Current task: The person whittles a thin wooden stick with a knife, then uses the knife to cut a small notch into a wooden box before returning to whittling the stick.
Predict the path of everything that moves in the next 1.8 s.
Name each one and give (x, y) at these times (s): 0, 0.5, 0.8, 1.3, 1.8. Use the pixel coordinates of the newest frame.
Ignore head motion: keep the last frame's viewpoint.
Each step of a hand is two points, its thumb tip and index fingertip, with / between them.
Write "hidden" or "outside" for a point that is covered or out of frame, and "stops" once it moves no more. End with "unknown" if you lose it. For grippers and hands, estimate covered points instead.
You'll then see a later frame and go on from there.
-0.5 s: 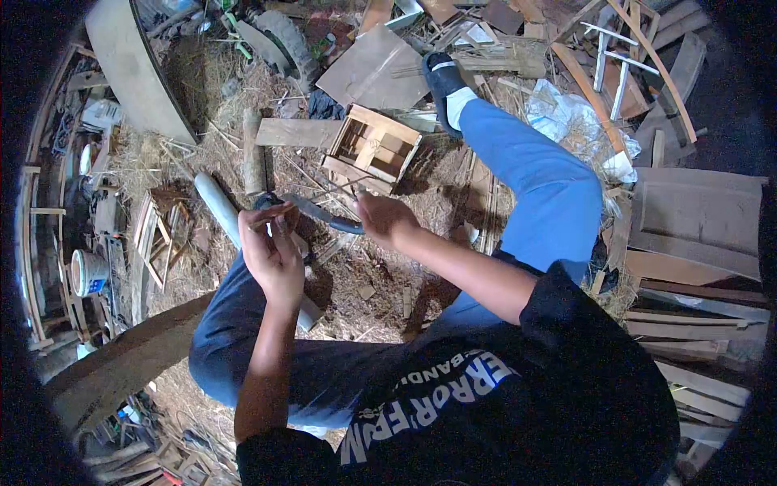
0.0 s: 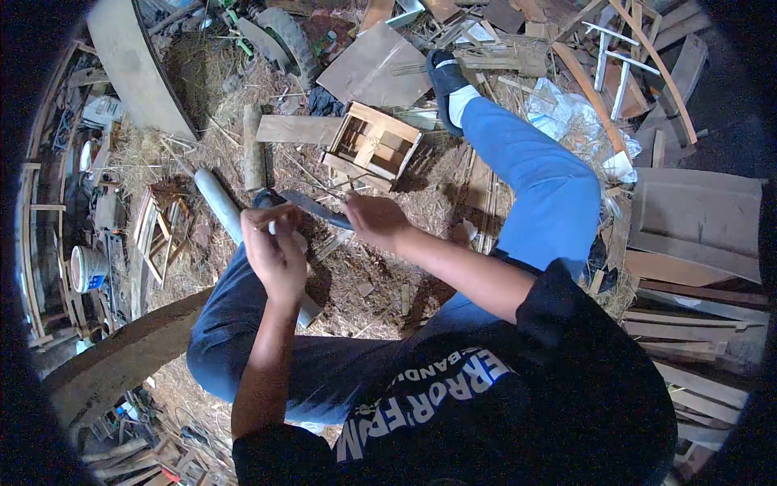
left hand: (276, 215)/(276, 211) (279, 214)/(281, 211) (282, 213)/(283, 211) (288, 210)/(288, 206) (294, 210)/(295, 206)
right hand: (342, 205)/(350, 205) (340, 210)/(347, 206) (347, 209)/(354, 209) (353, 202)/(359, 201) (366, 201)/(368, 200)

